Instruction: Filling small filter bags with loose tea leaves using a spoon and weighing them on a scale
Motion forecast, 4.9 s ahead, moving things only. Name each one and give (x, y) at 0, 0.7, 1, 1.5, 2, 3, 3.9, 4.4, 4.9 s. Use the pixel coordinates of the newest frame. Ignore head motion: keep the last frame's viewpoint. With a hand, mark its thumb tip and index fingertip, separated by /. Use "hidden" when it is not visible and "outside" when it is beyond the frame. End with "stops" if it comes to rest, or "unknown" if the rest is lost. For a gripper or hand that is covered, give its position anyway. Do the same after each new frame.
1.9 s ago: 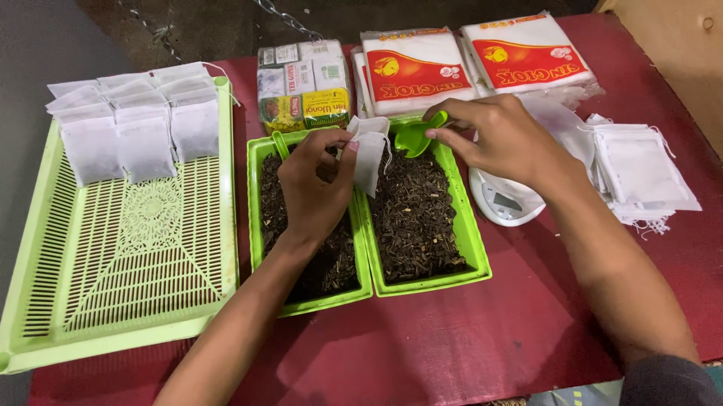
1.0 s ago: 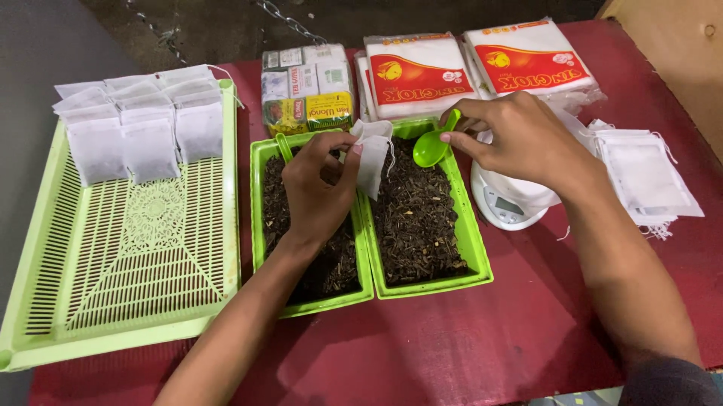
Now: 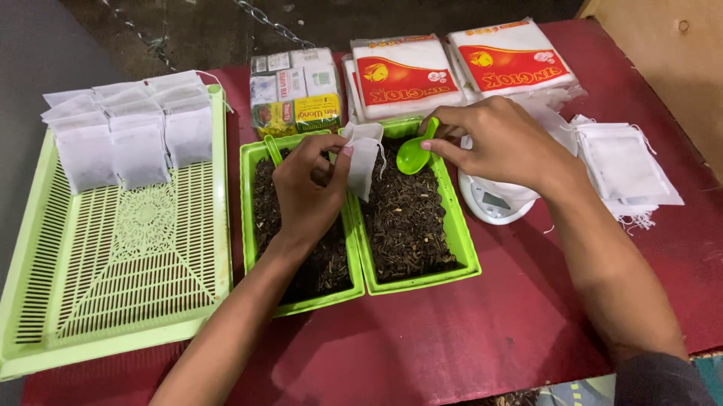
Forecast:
white drawstring filter bag: (363, 158) (367, 159) (366, 159) (368, 159) (369, 161) (367, 155) (370, 161) (370, 156) (356, 144)
green plastic spoon: (420, 148) (424, 139) (423, 140) (426, 141) (423, 132) (425, 112) (430, 106) (415, 113) (421, 114)
left hand: (341, 146)/(344, 139) (347, 148)/(349, 141) (346, 148)/(349, 140) (348, 147)/(351, 141) (350, 149)/(353, 140) (351, 150)/(351, 149) (356, 148)/(356, 146) (356, 149)/(358, 146) (333, 141)/(338, 129)
right hand: (435, 150)/(440, 140) (441, 141)/(443, 131) (440, 140)/(443, 130) (440, 144)/(446, 135) (437, 136)/(439, 125) (432, 106)/(428, 98) (446, 109)/(451, 90) (432, 124)/(433, 108) (432, 118)/(434, 106)

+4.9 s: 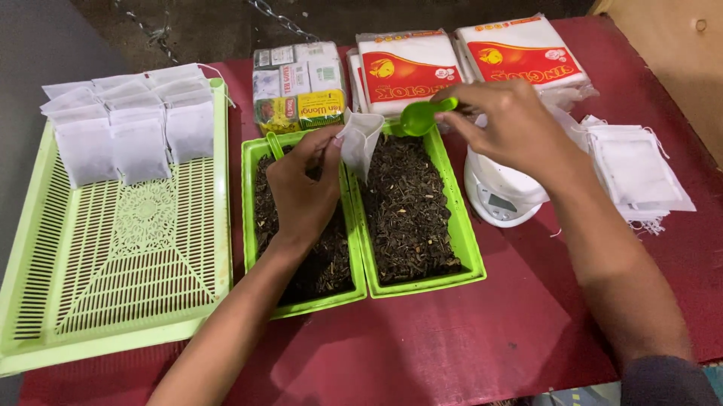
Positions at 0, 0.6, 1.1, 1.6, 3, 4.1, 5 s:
white drawstring filter bag: (359, 144) (361, 149) (363, 153) (364, 154) (364, 158) stops
green plastic spoon: (427, 114) (405, 147) (400, 215) (413, 149) (425, 130) (427, 128) (418, 135)
right hand: (439, 118)/(441, 106) (411, 157)/(398, 148) (404, 211)/(380, 190) (420, 149)/(413, 144) (433, 132)/(445, 117) (442, 128)/(444, 112) (430, 129)/(426, 122)

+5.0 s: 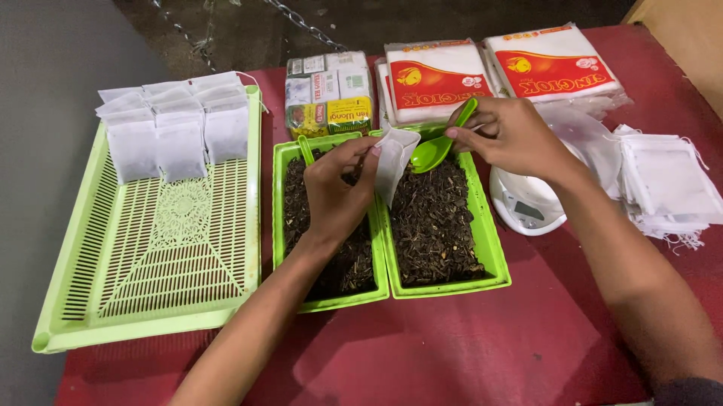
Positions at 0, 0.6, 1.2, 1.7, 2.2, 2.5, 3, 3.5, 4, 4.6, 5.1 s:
white drawstring filter bag: (394, 162) (404, 162) (401, 162) (388, 152) (407, 153) (394, 152) (399, 155) (406, 157) (404, 156) stops
green plastic spoon: (443, 141) (482, 95) (459, 108) (438, 142) (441, 138) (442, 143) (457, 126) (466, 83) (452, 104) (463, 132) (445, 159)
left hand: (374, 147)/(379, 133) (392, 158)/(387, 147) (387, 153)/(385, 149) (373, 140)/(372, 136) (398, 135)/(395, 132) (380, 138)/(377, 138) (385, 147)/(386, 145) (394, 150)/(395, 145) (391, 147)/(394, 141) (389, 149)/(386, 151) (389, 150)/(388, 152)
right hand: (454, 136)/(451, 129) (501, 86)/(504, 71) (469, 112)/(471, 106) (448, 130)/(443, 130) (450, 122)/(447, 118) (457, 121)/(452, 120) (470, 100)/(465, 98) (483, 40)/(480, 35) (464, 107)/(457, 92) (474, 118)/(487, 118) (450, 143)/(459, 143)

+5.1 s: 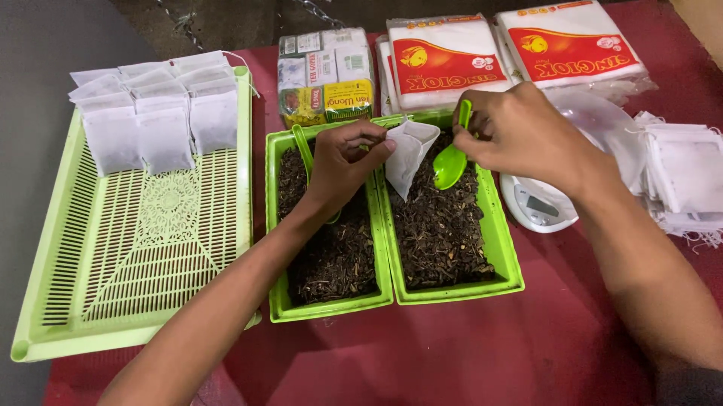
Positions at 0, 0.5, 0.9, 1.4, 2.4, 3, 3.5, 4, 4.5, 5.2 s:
white drawstring filter bag: (408, 156) (410, 156) (417, 150) (417, 155) (402, 133) (387, 129) (389, 131) (390, 132) (392, 134) (398, 139)
green plastic spoon: (455, 152) (478, 122) (505, 69) (486, 80) (454, 122) (450, 118) (438, 125) (435, 119) (442, 119) (456, 119)
left hand: (394, 142)/(392, 145) (396, 143)/(397, 145) (401, 143)/(404, 146) (400, 145)/(407, 137) (384, 129)/(385, 113) (366, 117)/(365, 116) (371, 119)/(371, 119) (372, 119)/(370, 119) (373, 121)/(371, 120) (379, 126)/(381, 123)
right hand: (462, 135)/(471, 134) (488, 99)/(486, 99) (532, 40)/(533, 42) (506, 50)/(511, 50) (456, 122)/(464, 123) (459, 108)/(468, 98) (443, 115)/(450, 111) (440, 116)/(439, 107) (450, 114)/(449, 110) (464, 99)/(465, 104)

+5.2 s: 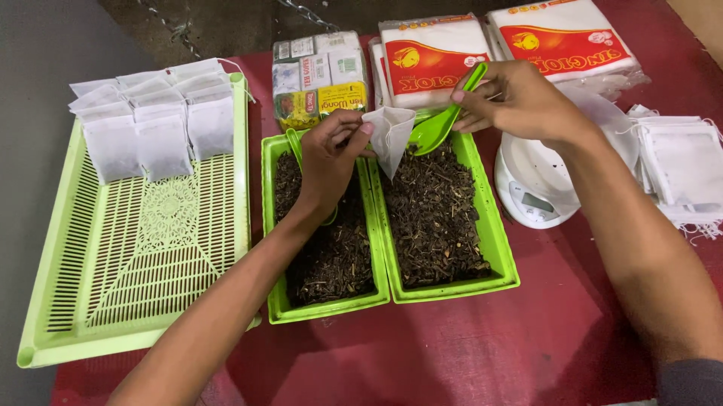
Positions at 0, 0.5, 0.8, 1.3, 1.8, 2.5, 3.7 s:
white drawstring filter bag: (390, 139) (397, 139) (398, 141) (395, 142) (399, 146) (395, 134) (408, 107)
green plastic spoon: (447, 117) (484, 60) (478, 69) (466, 90) (462, 107) (432, 100) (459, 221)
left hand: (371, 126)/(373, 124) (381, 133)/(381, 124) (384, 134)/(382, 127) (383, 133)/(381, 124) (391, 141)/(387, 129) (378, 127)/(379, 119) (375, 122)/(385, 107)
right hand: (454, 98)/(456, 102) (500, 30)/(508, 32) (491, 44)/(497, 38) (473, 68)/(488, 70) (463, 93)/(474, 87) (448, 125)/(441, 109) (398, 138)/(395, 123)

